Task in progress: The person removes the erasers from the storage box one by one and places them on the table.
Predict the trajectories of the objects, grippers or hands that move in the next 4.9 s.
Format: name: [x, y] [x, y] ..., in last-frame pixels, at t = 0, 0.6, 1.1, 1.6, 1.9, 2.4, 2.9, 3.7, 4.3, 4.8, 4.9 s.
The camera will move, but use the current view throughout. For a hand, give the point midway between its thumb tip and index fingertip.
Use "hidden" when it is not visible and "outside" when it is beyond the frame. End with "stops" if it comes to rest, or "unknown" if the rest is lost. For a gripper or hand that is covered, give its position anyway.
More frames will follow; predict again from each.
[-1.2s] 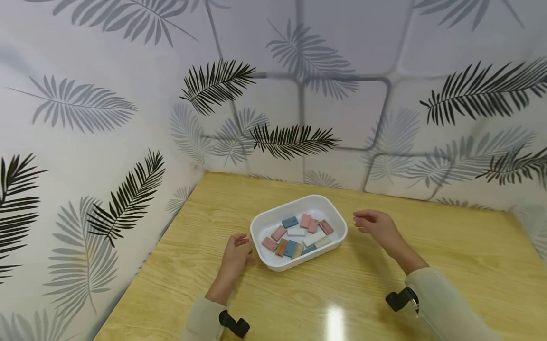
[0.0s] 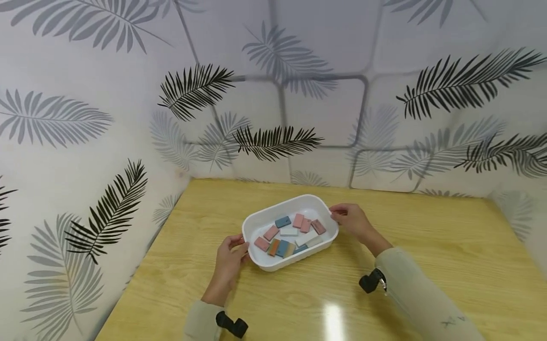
white plastic storage box: [291, 232] [304, 227] [316, 228] [328, 233] stops
left hand: [251, 233] [262, 218] [274, 215] [283, 217] stops
right hand: [328, 209] [343, 214] [357, 220] [369, 227] [373, 228] [372, 227] [362, 223] [351, 236] [352, 232] stops

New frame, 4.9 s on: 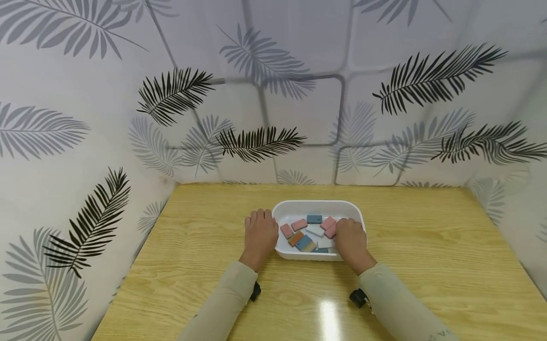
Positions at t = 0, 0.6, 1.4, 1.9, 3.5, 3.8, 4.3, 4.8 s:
dark pink eraser: hidden hidden [411, 223] [454, 237] hidden hidden [460, 250] [460, 250]
right hand: [336, 227] [336, 221] [400, 217] [442, 232] unknown

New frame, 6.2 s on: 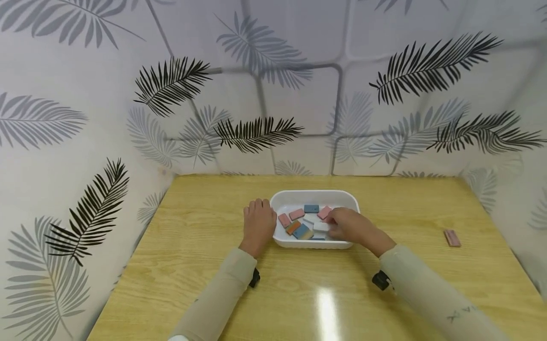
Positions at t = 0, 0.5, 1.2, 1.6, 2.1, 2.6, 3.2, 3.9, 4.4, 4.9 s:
long white eraser: [323, 228] [333, 208] [414, 209] [464, 225] [463, 233] [459, 230] [457, 229] [461, 232] stops
right hand: [325, 223] [334, 210] [407, 211] [452, 225] [453, 233] [449, 231] [445, 220] [365, 207] [321, 224] [308, 229]

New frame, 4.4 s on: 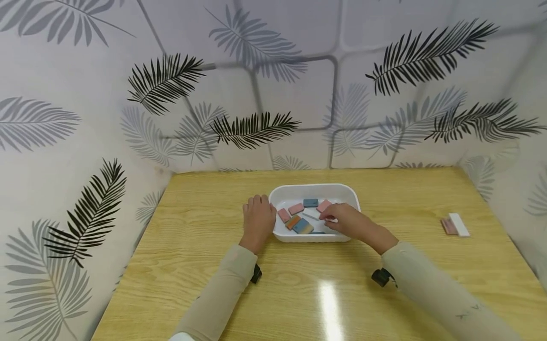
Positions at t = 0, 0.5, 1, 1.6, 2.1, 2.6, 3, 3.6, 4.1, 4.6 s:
beige eraser: [307, 229] [307, 229] [306, 229] [308, 228] [329, 207] [381, 205] [420, 211] [441, 224] stops
right hand: [320, 218] [308, 224] [306, 224] [310, 221] [333, 208] [379, 206] [413, 213] [432, 223] [431, 225] [424, 221]

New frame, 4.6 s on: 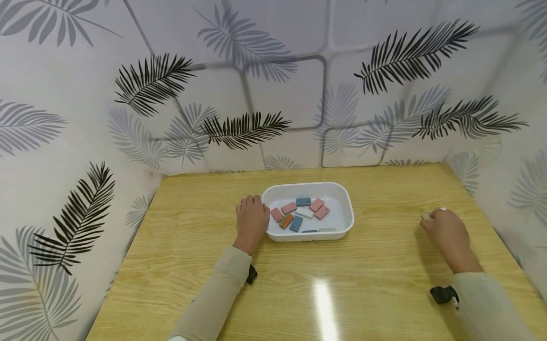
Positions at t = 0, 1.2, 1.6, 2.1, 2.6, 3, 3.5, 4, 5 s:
pink eraser: [321, 212] [321, 212] [320, 212] [320, 213] [318, 209] [345, 193] [385, 198] [416, 213] [416, 218]
right hand: [413, 217] [321, 209] [317, 208] [319, 211] [319, 208] [343, 195] [378, 199] [405, 214] [407, 221]

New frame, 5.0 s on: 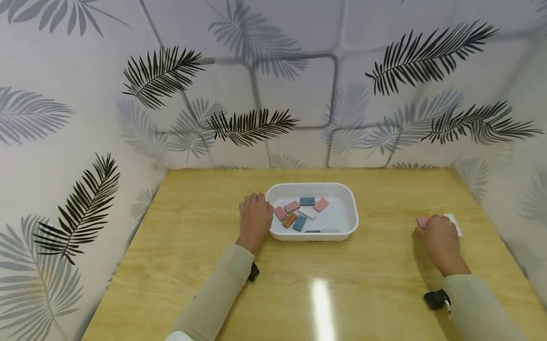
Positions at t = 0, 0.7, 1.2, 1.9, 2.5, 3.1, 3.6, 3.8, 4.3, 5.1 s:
pink eraser: [320, 205] [320, 205] [320, 205] [320, 205] [319, 206] [319, 206] [324, 199] [341, 194] [397, 203] [415, 222]
right hand: [412, 225] [395, 210] [352, 201] [326, 203] [320, 201] [322, 205] [326, 201] [341, 197] [389, 204] [406, 225]

